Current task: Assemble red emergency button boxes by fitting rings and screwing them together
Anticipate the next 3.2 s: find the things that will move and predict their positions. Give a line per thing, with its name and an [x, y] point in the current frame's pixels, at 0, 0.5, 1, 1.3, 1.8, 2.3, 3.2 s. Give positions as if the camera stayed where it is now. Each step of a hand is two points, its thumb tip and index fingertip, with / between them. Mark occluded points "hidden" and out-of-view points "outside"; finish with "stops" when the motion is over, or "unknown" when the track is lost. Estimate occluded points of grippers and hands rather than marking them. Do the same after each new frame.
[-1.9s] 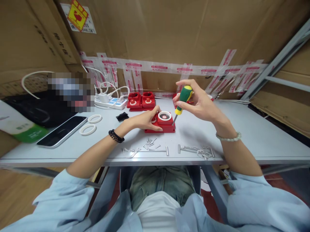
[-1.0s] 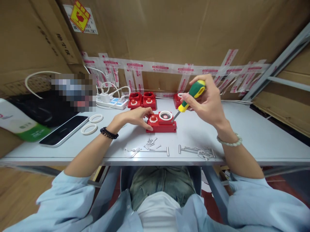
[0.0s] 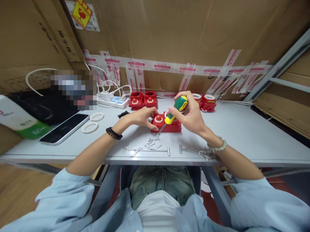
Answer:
green and yellow screwdriver: [173, 113] [174, 113] [174, 113] [174, 112] [186, 100] [182, 102] [175, 98]
red button box with white ring: [167, 123] [168, 124] [168, 124] [168, 123] [174, 127] stops
left hand: [158, 131]/[157, 117] [158, 131]/[158, 118] [158, 130]/[158, 117] [158, 130]/[158, 117] [165, 135]/[165, 115] [165, 135]/[164, 117] [166, 135]/[163, 118]
right hand: [167, 111]/[174, 101] [169, 108]/[177, 99] [169, 106]/[178, 99] [170, 105]/[178, 99] [186, 89]/[194, 88] [182, 93]/[191, 91] [172, 93]/[176, 86]

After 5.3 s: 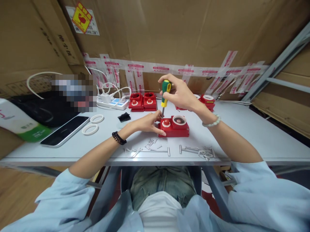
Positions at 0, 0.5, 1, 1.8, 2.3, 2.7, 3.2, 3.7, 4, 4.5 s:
green and yellow screwdriver: [165, 97] [165, 99] [166, 99] [165, 100] [165, 98] [166, 100] [166, 100] [166, 99] [166, 100] [172, 124]
right hand: [163, 93]/[160, 86] [160, 93]/[159, 85] [163, 95]/[164, 87] [160, 96]/[163, 88] [160, 97]/[160, 86] [161, 97]/[160, 86] [159, 96]/[162, 87] [158, 95]/[166, 89] [159, 93]/[166, 88] [163, 122]/[175, 118]

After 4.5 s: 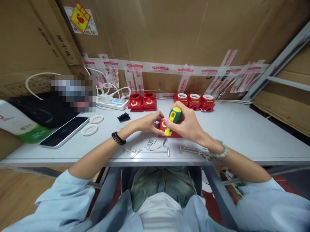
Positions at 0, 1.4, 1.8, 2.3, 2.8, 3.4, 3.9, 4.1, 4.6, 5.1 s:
green and yellow screwdriver: [171, 124] [177, 105] [177, 105] [172, 107] [166, 105] stops
right hand: [162, 122]/[174, 118] [170, 97]/[175, 92] [170, 97]/[176, 93] [165, 102]/[173, 98] [161, 100]/[161, 88] [163, 105]/[154, 89] [160, 106]/[156, 92] [161, 104]/[158, 88] [163, 109]/[155, 91] [164, 109]/[158, 91]

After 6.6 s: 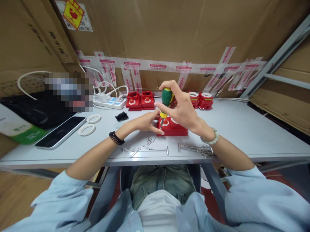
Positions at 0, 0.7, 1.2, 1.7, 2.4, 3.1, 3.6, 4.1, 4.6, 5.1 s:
green and yellow screwdriver: [165, 106] [165, 106] [167, 106] [226, 135] [216, 131] [209, 122] [210, 118] [191, 113] [188, 114] [186, 112]
red button box with white ring: [172, 127] [172, 127] [172, 127] [167, 124] [167, 124] [164, 122] [165, 123] [161, 110] stops
small metal hammer with chain: [199, 149] [199, 149] [199, 149] [199, 149] [198, 136] [196, 129] [197, 128] [188, 130] stops
left hand: [164, 134]/[163, 122] [164, 134]/[163, 121] [164, 134]/[165, 118] [159, 132]/[159, 118] [160, 131]/[159, 118] [155, 130]/[155, 117] [165, 132]/[167, 111] [158, 120]/[163, 99] stops
right hand: [157, 103]/[159, 91] [155, 109]/[162, 92] [157, 105]/[166, 90] [210, 140]/[214, 140] [211, 135]/[216, 142] [204, 127]/[203, 128] [198, 121]/[198, 123] [179, 113]/[180, 116] [178, 113]/[181, 116] [177, 112]/[182, 115]

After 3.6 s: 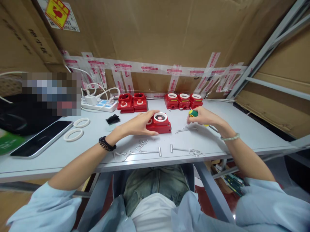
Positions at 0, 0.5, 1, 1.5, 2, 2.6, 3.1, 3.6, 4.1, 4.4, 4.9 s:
green and yellow screwdriver: [200, 119] [181, 114] [179, 115] [177, 113] [178, 114] [199, 101] [193, 103] stops
red button box with white ring: [157, 124] [152, 112] [153, 112] [151, 112] [151, 112] [151, 113] stops
small metal hammer with chain: [188, 128] [180, 130] [180, 131] [180, 131] [180, 130] stops
left hand: [157, 134]/[159, 112] [150, 122]/[154, 101] [152, 122]/[154, 102] [151, 121]/[153, 102] [152, 120]/[152, 102] stops
right hand: [189, 121]/[189, 123] [171, 115]/[171, 117] [169, 115]/[173, 117] [168, 114]/[173, 116] [168, 117]/[166, 116] [203, 86]/[199, 96] [199, 89]/[198, 97] [197, 91]/[196, 97] [203, 86]/[200, 96] [201, 89]/[199, 97] [197, 91]/[202, 90]

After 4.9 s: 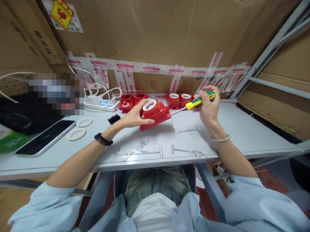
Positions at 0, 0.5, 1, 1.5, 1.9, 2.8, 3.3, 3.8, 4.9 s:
green and yellow screwdriver: [195, 103] [191, 105] [179, 117] [177, 117] [177, 118] [177, 118] [177, 121] stops
red button box with white ring: [155, 113] [148, 121] [145, 122] stops
left hand: [156, 121]/[154, 102] [148, 128]/[152, 112] [157, 128]/[162, 124] [157, 128]/[157, 128] [157, 128]/[157, 127] [157, 128]/[157, 127] [155, 127]/[162, 120] [156, 127]/[158, 126] [156, 127]/[157, 127]
right hand: [200, 91]/[205, 90] [193, 94]/[198, 96] [180, 110]/[182, 111] [179, 111]/[181, 112] [180, 112]/[181, 113] [180, 112]/[181, 113] [179, 119]/[183, 122] [181, 121]/[186, 120] [180, 113]/[188, 119]

